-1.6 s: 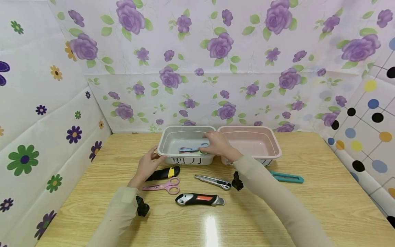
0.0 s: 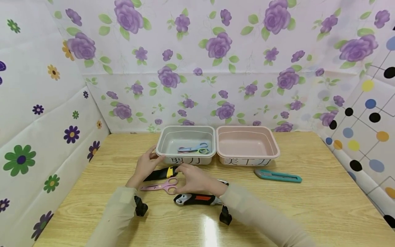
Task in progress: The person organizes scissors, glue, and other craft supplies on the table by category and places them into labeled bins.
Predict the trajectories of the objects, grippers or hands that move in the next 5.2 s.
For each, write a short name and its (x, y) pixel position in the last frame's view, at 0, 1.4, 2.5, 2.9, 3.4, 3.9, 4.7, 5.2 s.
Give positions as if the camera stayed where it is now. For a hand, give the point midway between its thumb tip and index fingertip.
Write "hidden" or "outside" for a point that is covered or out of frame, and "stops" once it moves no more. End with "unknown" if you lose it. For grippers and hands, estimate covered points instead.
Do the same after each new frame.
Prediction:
pink scissors: (162, 187) (162, 187) (166, 185) (169, 183) (172, 184) (177, 180) (181, 170) (185, 162)
right hand: (174, 180) (172, 186) (174, 183) (177, 182) (180, 181) (185, 178) (192, 169) (195, 161)

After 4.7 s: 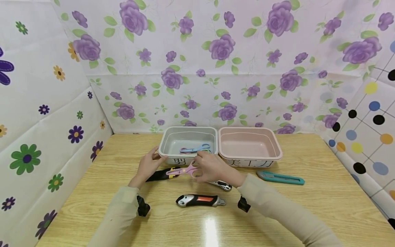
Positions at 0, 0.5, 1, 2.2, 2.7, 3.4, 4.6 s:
pink scissors: (184, 171) (187, 162) (191, 154) (194, 143) (196, 145) (195, 149) (196, 149)
right hand: (194, 170) (197, 162) (200, 154) (200, 143) (200, 144) (197, 139) (205, 165)

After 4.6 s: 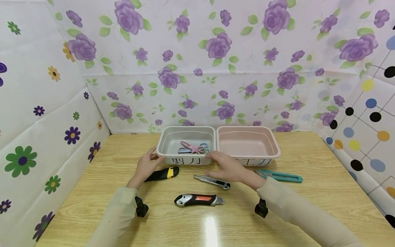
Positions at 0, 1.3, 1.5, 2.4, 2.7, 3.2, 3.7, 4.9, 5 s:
black, white and orange utility knife: (199, 200) (199, 200) (199, 199) (200, 200) (202, 200) (205, 196) (211, 187) (223, 163) (224, 161)
right hand: (203, 165) (199, 198) (200, 198) (202, 199) (203, 199) (207, 195) (213, 186) (225, 163) (226, 161)

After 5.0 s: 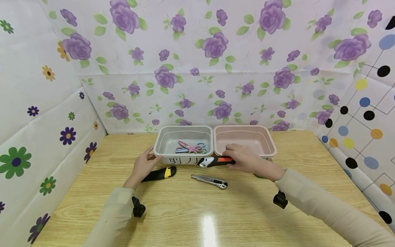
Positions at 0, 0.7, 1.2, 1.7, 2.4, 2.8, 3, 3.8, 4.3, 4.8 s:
black, white and orange utility knife: (221, 161) (230, 150) (236, 143) (242, 141) (243, 145) (243, 146) (243, 146) (243, 148) stops
right hand: (223, 160) (232, 151) (238, 145) (243, 142) (244, 146) (244, 145) (244, 145) (244, 149) (243, 144) (246, 142)

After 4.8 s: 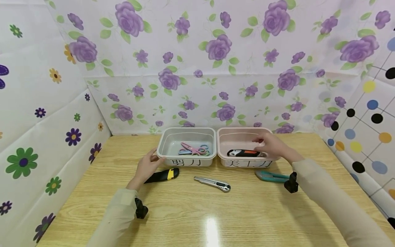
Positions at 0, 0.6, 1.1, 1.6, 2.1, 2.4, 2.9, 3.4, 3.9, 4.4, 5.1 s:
teal utility knife: (279, 178) (279, 178) (279, 178) (279, 178) (280, 178) (280, 177) (278, 180) (268, 181) (262, 175) (258, 163) (253, 151)
right hand: (249, 144) (255, 149) (261, 162) (270, 172) (271, 177) (270, 177) (270, 179) (262, 181) (257, 175) (253, 163) (248, 152)

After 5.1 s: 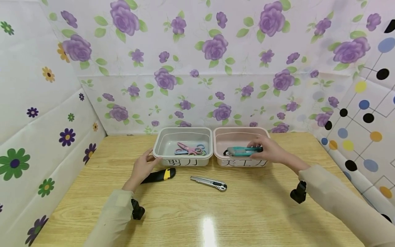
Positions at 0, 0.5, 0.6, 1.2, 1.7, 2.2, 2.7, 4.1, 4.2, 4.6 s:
teal utility knife: (249, 151) (248, 145) (248, 145) (244, 145) stops
right hand: (244, 152) (243, 147) (243, 147) (241, 146) (238, 146) (237, 143) (236, 142) (214, 175) (213, 176) (209, 182)

